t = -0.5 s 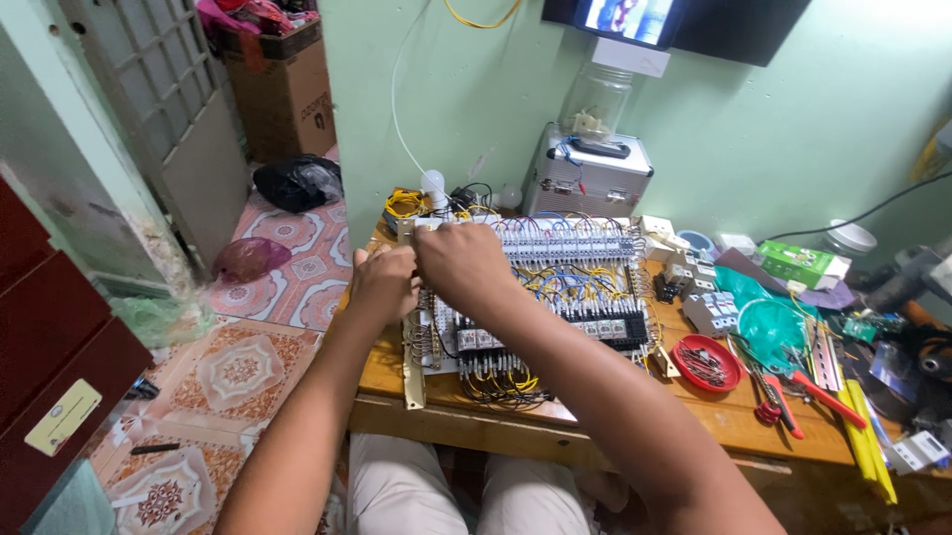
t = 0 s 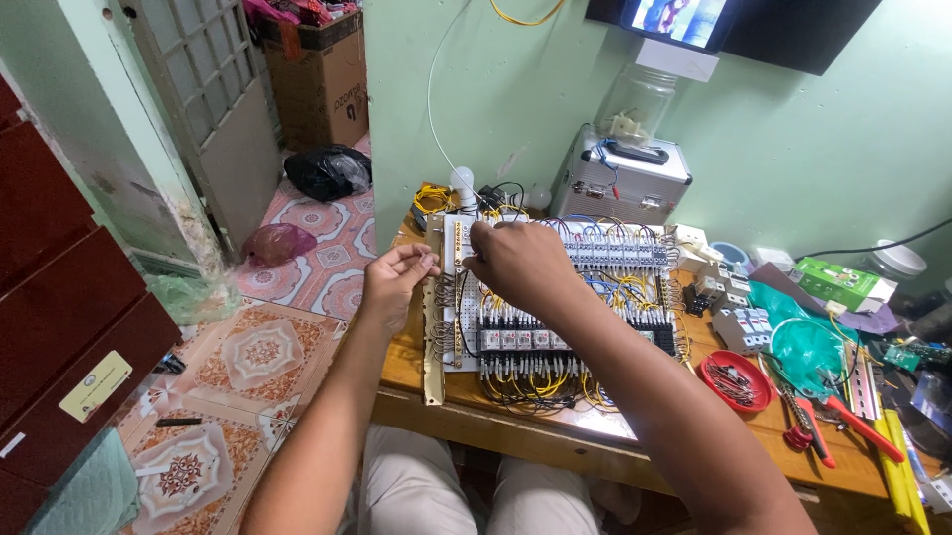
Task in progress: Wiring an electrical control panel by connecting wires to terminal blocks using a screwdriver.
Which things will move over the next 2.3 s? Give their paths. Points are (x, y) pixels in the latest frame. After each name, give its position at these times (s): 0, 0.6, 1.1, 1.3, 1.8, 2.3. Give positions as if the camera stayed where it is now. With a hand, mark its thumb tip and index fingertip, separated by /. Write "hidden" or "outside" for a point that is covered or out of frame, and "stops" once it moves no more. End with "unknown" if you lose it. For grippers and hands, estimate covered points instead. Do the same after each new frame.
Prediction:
blue-handled screwdriver: hidden (485, 260) (494, 243) (494, 244) (460, 245) (458, 245)
left hand: (432, 256)/(429, 247) (445, 251)/(439, 241) (443, 262)/(446, 265) (444, 262)/(449, 265) (444, 262)/(444, 262) (436, 261)/(440, 267)
right hand: (478, 262)/(484, 255) (482, 262)/(487, 257) (486, 248)/(494, 236) (486, 250)/(494, 238) (469, 244)/(461, 234) (459, 246)/(461, 235)

